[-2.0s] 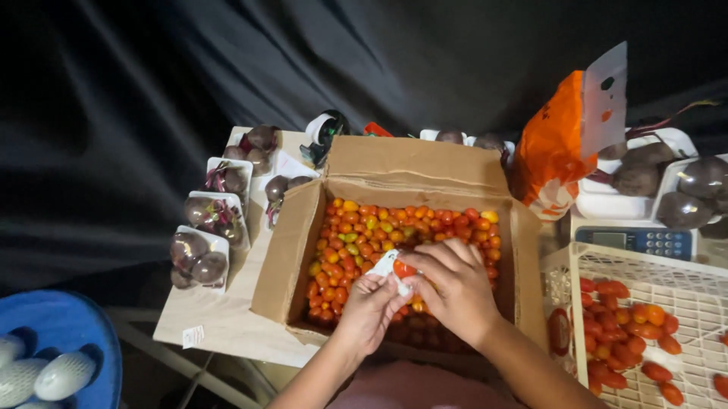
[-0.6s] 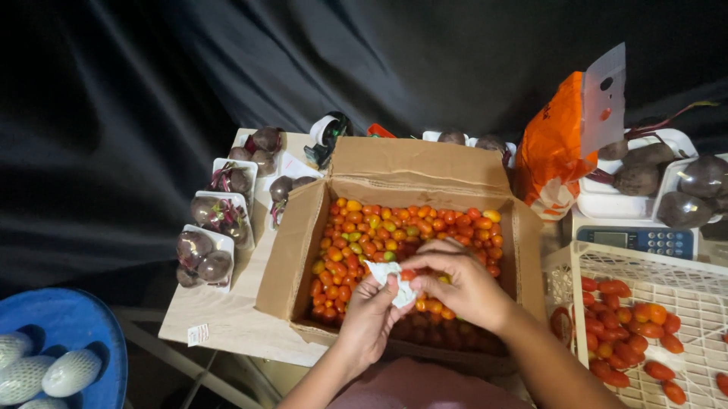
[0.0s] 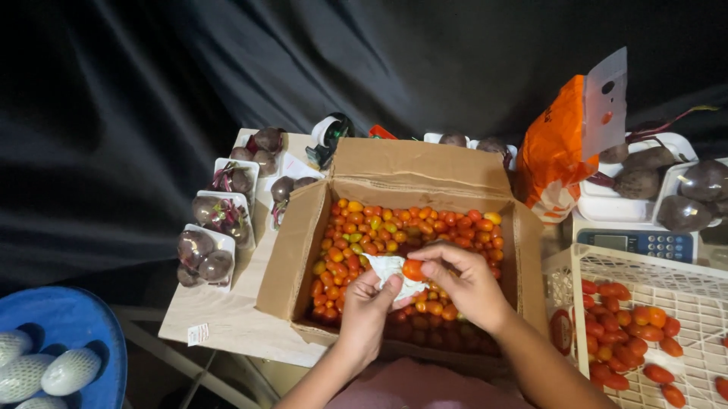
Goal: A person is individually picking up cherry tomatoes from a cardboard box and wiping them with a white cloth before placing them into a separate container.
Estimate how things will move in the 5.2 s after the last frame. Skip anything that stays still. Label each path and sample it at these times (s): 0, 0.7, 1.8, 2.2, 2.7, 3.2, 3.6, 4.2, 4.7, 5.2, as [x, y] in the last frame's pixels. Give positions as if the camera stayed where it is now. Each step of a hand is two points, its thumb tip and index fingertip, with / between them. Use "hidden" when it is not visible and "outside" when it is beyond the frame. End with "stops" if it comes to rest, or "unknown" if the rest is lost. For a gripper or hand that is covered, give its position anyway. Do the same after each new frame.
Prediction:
white cloth: [390, 274] [387, 275] [387, 275] [387, 277] [395, 284] [332, 252] [238, 264] [210, 275] [272, 278] [369, 269]
red-orange cherry tomato: [414, 269] [412, 275] [410, 274] [412, 281] [420, 282] [496, 257] [647, 315] hidden hidden hidden
left hand: [398, 278]/[405, 267] [398, 278]/[401, 270] [400, 280]/[402, 270] [401, 283]/[403, 274] [410, 292]/[406, 291] [334, 258]/[331, 245] [237, 266]/[235, 256] [200, 274]/[206, 266] [266, 284]/[269, 273] [377, 274]/[379, 262]
right hand: [423, 264]/[410, 257] [415, 283]/[413, 263] [421, 280]/[423, 272] [415, 292]/[411, 275] [418, 291]/[416, 276] [509, 264]/[496, 246] [627, 302]/[649, 290] [363, 307]/[352, 300] [333, 310]/[328, 305] [388, 273]/[385, 259]

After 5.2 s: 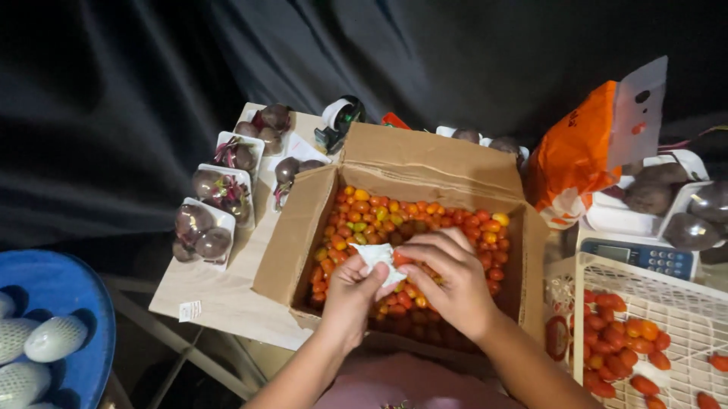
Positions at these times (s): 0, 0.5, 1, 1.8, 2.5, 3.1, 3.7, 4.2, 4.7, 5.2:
white cloth: [377, 260] [387, 266] [392, 266] [396, 270] [398, 273] [400, 273] [409, 279] [398, 281] stops
red cherry tomato: [402, 259] [407, 266] [413, 274] [431, 268] [424, 271] [427, 282] [430, 277] [426, 279] [423, 284] [426, 290]
left hand: [385, 267]/[387, 255] [395, 268]/[396, 263] [398, 269]/[403, 265] [395, 271]/[396, 261] [411, 276]/[405, 275] [410, 275]/[410, 266] [416, 288]/[406, 289] [407, 283]/[403, 273] [405, 279]/[401, 277] [413, 281]/[412, 278]
right hand: [401, 267]/[399, 253] [410, 281]/[406, 265] [422, 276]/[418, 265] [431, 279]/[429, 258] [419, 285]/[422, 266] [435, 288]/[433, 270] [428, 288]/[427, 271] [433, 287]/[428, 264] [418, 299]/[416, 271] [422, 301]/[425, 277]

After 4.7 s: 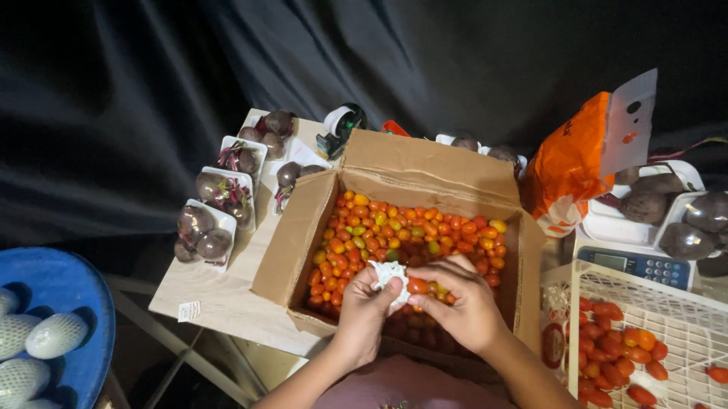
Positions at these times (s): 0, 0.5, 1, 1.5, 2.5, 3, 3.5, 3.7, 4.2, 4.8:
white cloth: [390, 279] [393, 280] [411, 289] [412, 301] [416, 306] [419, 310] [415, 310] [362, 277] [284, 268] [238, 293]
red cherry tomato: [416, 285] [420, 291] [437, 260] [429, 265] [421, 277] [418, 283] [449, 276] [562, 271] hidden hidden
left hand: [400, 281]/[396, 279] [408, 283]/[406, 279] [400, 277]/[413, 273] [411, 286]/[416, 282] [416, 291]/[428, 280] [416, 294]/[432, 286] [407, 302]/[421, 292] [354, 271]/[364, 264] [290, 276]/[285, 259] [235, 297]/[236, 285]
right hand: [412, 300]/[410, 272] [416, 302]/[419, 279] [449, 266]/[434, 241] [433, 275]/[431, 257] [421, 289]/[422, 271] [426, 289]/[416, 267] [447, 281]/[446, 266] [558, 282]/[562, 265] [603, 312]/[617, 299] [389, 242]/[374, 234]

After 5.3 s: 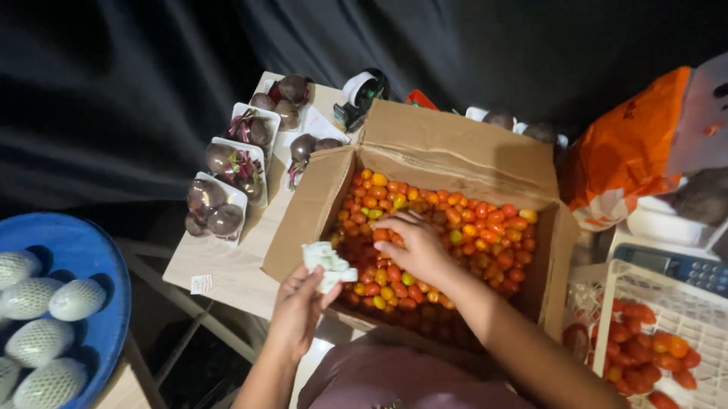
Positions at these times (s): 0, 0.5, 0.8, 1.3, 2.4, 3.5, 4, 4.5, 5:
white cloth: [328, 265] [400, 253] [409, 262] [414, 278] [425, 292] [437, 279] [425, 296] [433, 287] [437, 297]
red cherry tomato: [382, 235] [422, 266] [440, 253] [419, 273] [422, 285] [438, 274] [425, 288] [428, 282] [428, 290]
left hand: [321, 269]/[326, 257] [406, 263]/[413, 251] [401, 267]/[408, 257] [412, 269]/[413, 268] [415, 273]/[417, 271] [435, 293]/[422, 268] [418, 274]/[414, 262] [423, 287]/[421, 276] [424, 285]/[420, 287]
right hand: [376, 245]/[373, 225] [415, 274]/[424, 263] [433, 262]/[437, 244] [422, 280]/[425, 263] [434, 277]/[431, 277] [449, 267]/[440, 265] [435, 305]/[423, 259] [434, 294]/[446, 280] [426, 304]/[425, 282]

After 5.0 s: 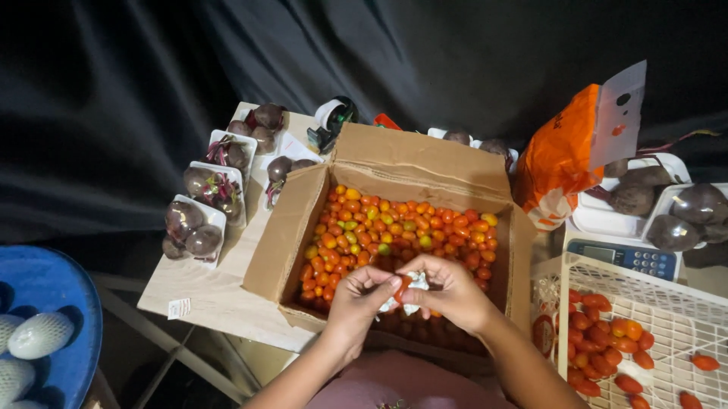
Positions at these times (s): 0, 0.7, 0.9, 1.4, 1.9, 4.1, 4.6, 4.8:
white cloth: [411, 291] [418, 273] [402, 287] [412, 283] [400, 288] hidden hidden hidden
left hand: [398, 281]/[394, 283] [398, 282]/[402, 267] [393, 280]/[393, 270] [403, 287]/[400, 275] [399, 288]/[395, 282] unknown
right hand: [401, 297]/[399, 278] [422, 270]/[420, 266] [408, 289]/[407, 276] [417, 269]/[407, 275] [409, 284]/[399, 281] unknown

